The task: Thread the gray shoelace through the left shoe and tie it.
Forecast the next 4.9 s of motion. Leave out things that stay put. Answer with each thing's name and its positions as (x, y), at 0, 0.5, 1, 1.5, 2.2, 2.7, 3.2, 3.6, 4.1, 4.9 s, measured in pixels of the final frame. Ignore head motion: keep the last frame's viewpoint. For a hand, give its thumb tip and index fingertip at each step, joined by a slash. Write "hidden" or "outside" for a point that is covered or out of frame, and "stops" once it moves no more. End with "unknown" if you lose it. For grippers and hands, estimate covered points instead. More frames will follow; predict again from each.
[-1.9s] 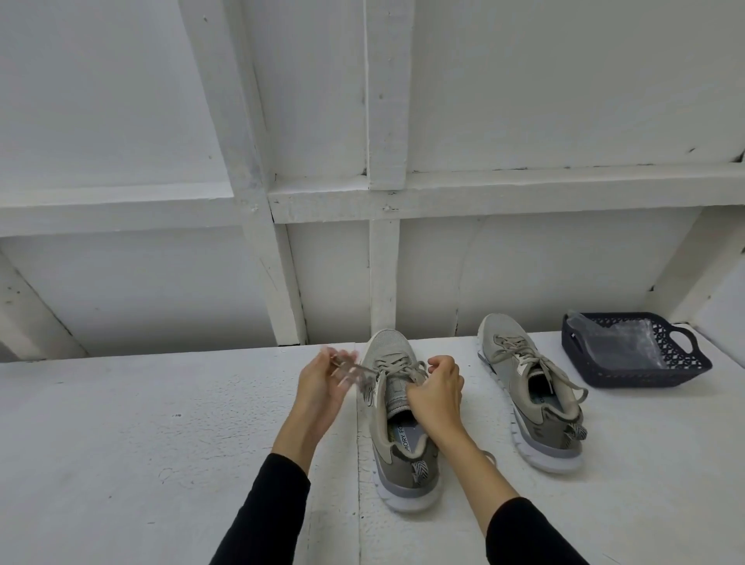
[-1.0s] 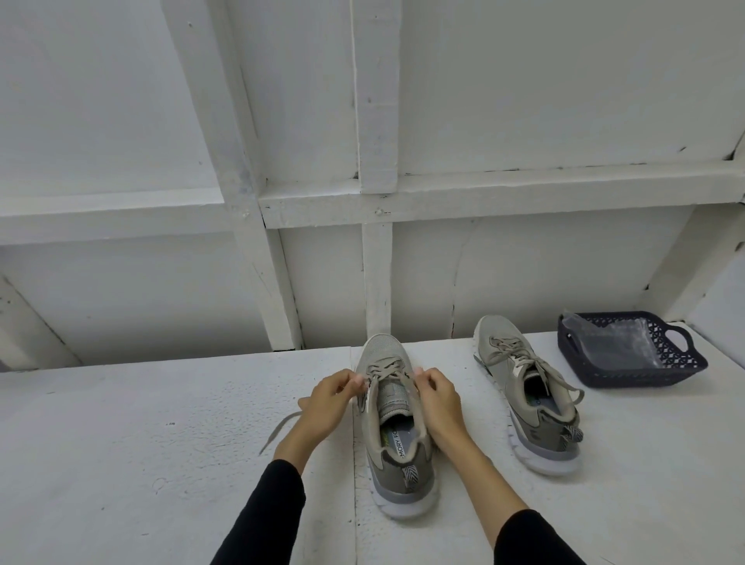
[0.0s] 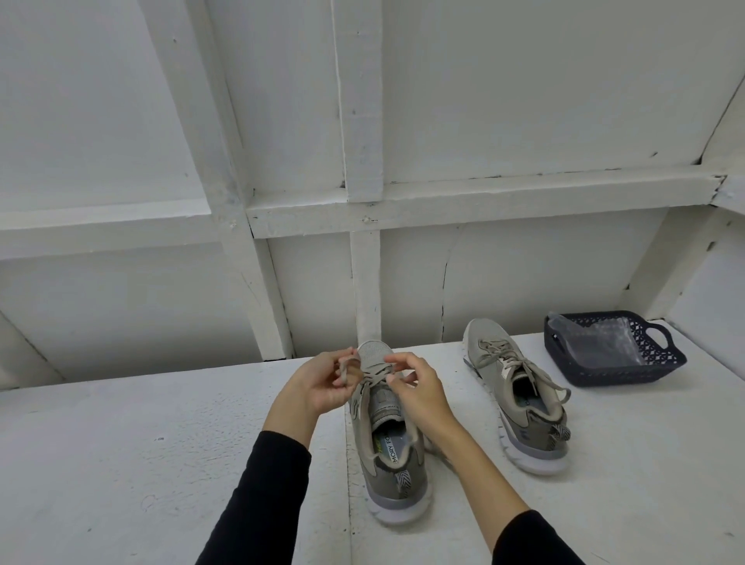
gray shoelace: (372, 374) (370, 377) (377, 378) (374, 371) (360, 376) (365, 378) (390, 373) (397, 371) (381, 372) (379, 375)
left hand: (357, 355)/(351, 357) (356, 355)/(363, 358) (360, 358)/(363, 364) (346, 362)/(352, 363) (341, 345)/(350, 348) (347, 351)/(352, 351) (335, 362)/(345, 362) (388, 346)/(405, 343) (360, 347)/(369, 354) (370, 359)/(376, 363)
right hand: (387, 375)/(381, 359) (383, 382)/(383, 371) (370, 386)/(369, 369) (393, 360)/(393, 360) (370, 367)/(360, 382) (370, 362)/(367, 380) (423, 343)/(414, 338) (405, 348)/(411, 340) (414, 349)/(410, 349) (388, 376)/(396, 371)

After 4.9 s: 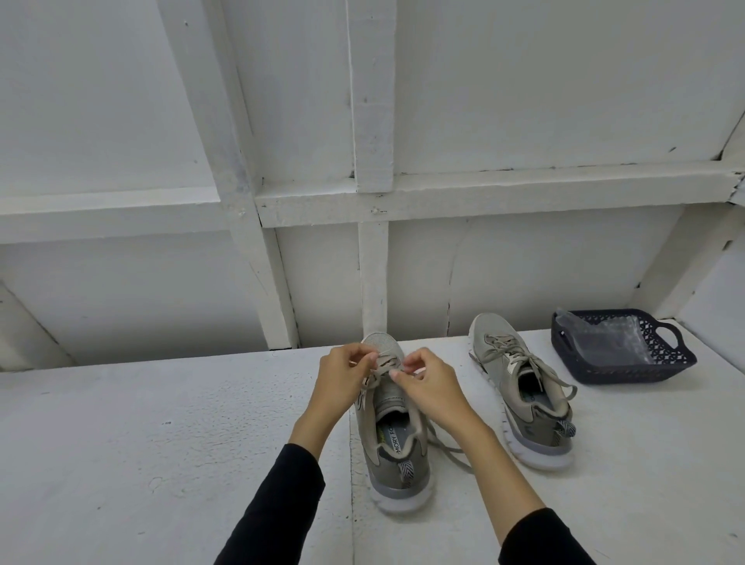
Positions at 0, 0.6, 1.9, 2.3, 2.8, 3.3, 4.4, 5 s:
gray shoelace: (384, 367) (399, 375) (398, 366) (397, 368) (417, 375) (404, 374) (408, 376) (409, 383)
left hand: (375, 351)/(382, 355) (395, 377)/(400, 385) (399, 373)/(407, 374) (398, 376)/(406, 375) (399, 373)/(398, 366) (384, 388)/(348, 371) (374, 396)/(394, 371) (375, 391)/(388, 372)
right hand: (394, 368)/(401, 364) (422, 381)/(407, 386) (416, 375)/(407, 376) (413, 372)/(407, 374) (465, 315)/(457, 321) (475, 308)/(466, 321) (417, 375)/(424, 387) (444, 420)/(445, 424)

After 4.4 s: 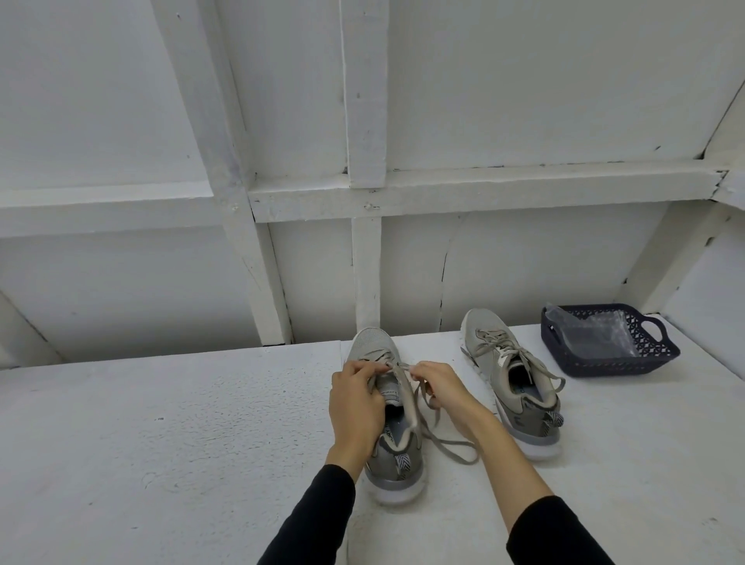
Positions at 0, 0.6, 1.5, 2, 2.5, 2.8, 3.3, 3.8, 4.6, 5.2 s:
gray shoelace: (402, 369) (402, 376) (406, 373) (402, 372) (403, 362) (402, 361) (385, 366) (374, 367) (375, 364) (379, 371)
left hand: (367, 389)/(387, 364) (369, 385)/(381, 366) (369, 385)/(382, 367) (371, 388)/(382, 368) (371, 387)/(383, 368) (374, 385)/(376, 369) (372, 376)/(363, 378) (362, 385)/(364, 389) (362, 370)/(367, 377) (314, 366)/(324, 378)
right hand: (410, 367)/(416, 380) (436, 412)/(437, 416) (441, 395)/(443, 413) (462, 393)/(454, 398) (429, 298)/(432, 295) (437, 301)/(436, 294) (397, 347)/(395, 350) (377, 371)/(376, 374) (376, 371)/(378, 365) (384, 381)/(421, 367)

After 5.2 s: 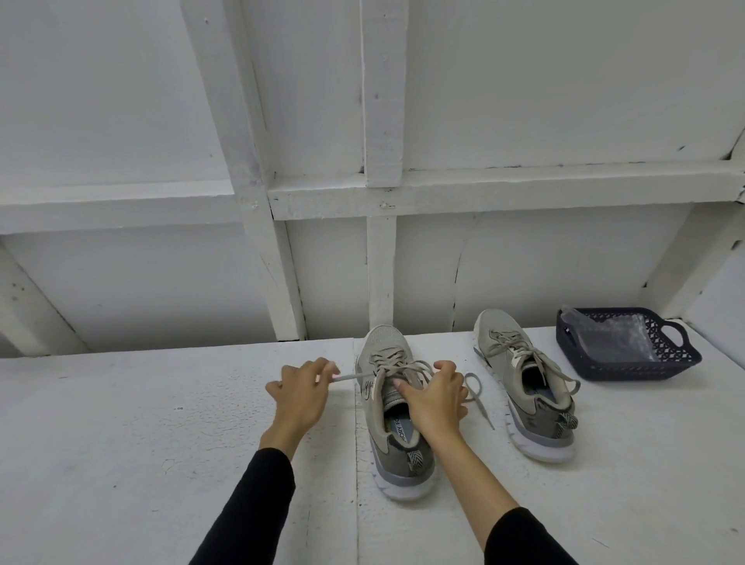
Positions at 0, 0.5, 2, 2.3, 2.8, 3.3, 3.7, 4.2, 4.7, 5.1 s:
left hand: (327, 362)/(337, 374) (325, 352)/(345, 362) (378, 366)/(371, 387) (376, 360)/(372, 384) (372, 367)/(371, 372) (362, 367)/(361, 371) (361, 372)/(357, 380) (305, 391)/(323, 382) (344, 363)/(343, 369) (365, 338)/(372, 335)
right hand: (396, 378)/(433, 365) (397, 377)/(421, 370) (391, 365)/(384, 361) (392, 372)/(389, 370) (405, 374)/(401, 358) (399, 371)/(409, 368) (429, 368)/(424, 383) (400, 365)/(396, 357) (406, 366)/(398, 355) (410, 372)/(413, 370)

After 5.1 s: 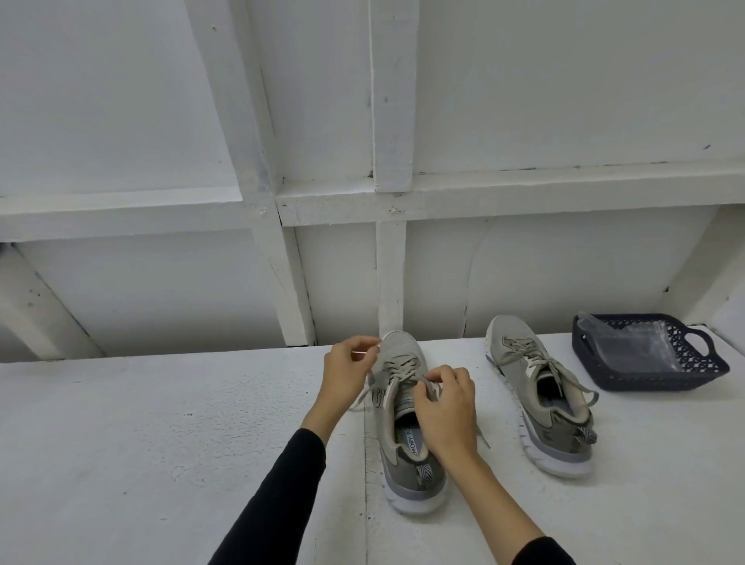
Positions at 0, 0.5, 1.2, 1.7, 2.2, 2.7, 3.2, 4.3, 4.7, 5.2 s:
gray shoelace: (396, 370) (411, 369) (413, 367) (412, 368) (411, 366) (410, 368) (414, 376) (417, 372) (417, 375) (420, 381)
left hand: (375, 346)/(382, 342) (416, 376)/(420, 375) (424, 373)/(423, 381) (422, 377)/(423, 388) (421, 373)/(427, 382) (418, 376)/(410, 364) (398, 378)/(368, 373) (392, 390)/(410, 378) stops
right hand: (420, 381)/(424, 379) (438, 388)/(428, 390) (442, 385)/(426, 377) (439, 384)/(426, 377) (440, 384)/(425, 373) (433, 379)/(425, 380) (460, 321)/(457, 332) (440, 372)/(428, 364) (434, 374)/(436, 387) (452, 370)/(446, 389)

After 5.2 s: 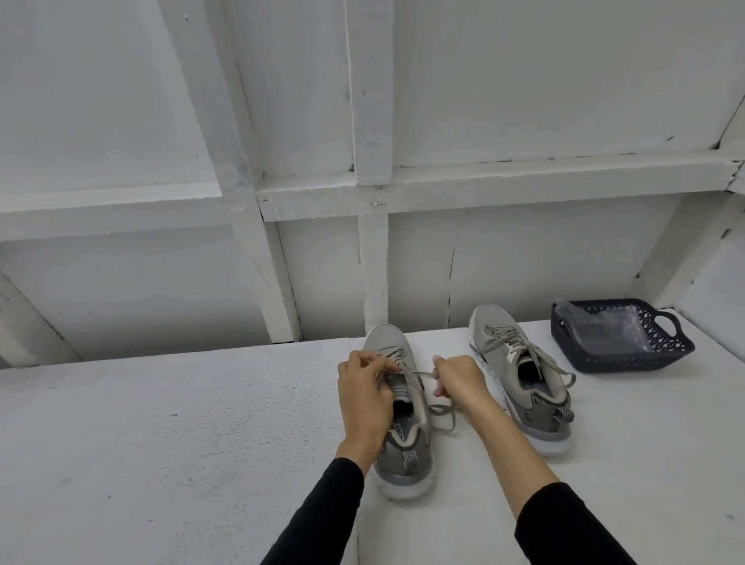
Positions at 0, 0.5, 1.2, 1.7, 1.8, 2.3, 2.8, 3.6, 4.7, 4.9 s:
gray shoelace: (406, 372) (414, 377) (415, 373) (389, 363) (386, 362) (384, 362) (384, 361) (393, 366) stops
left hand: (378, 381)/(400, 366) (384, 377)/(386, 361) (391, 377)/(383, 371) (375, 376)/(372, 390) (371, 378)/(370, 389) (372, 379)/(374, 386) (373, 377)/(378, 381) (371, 376)/(373, 393) (318, 372)/(330, 382) (330, 380)/(332, 368)
right hand: (437, 359)/(431, 378) (475, 415)/(483, 403) (439, 337)/(429, 332) (397, 365)/(393, 366) (389, 372)/(385, 371) (378, 373)/(378, 371) (381, 372)/(383, 373) (394, 377)/(420, 368) (432, 381)/(430, 389) (432, 376)/(428, 375)

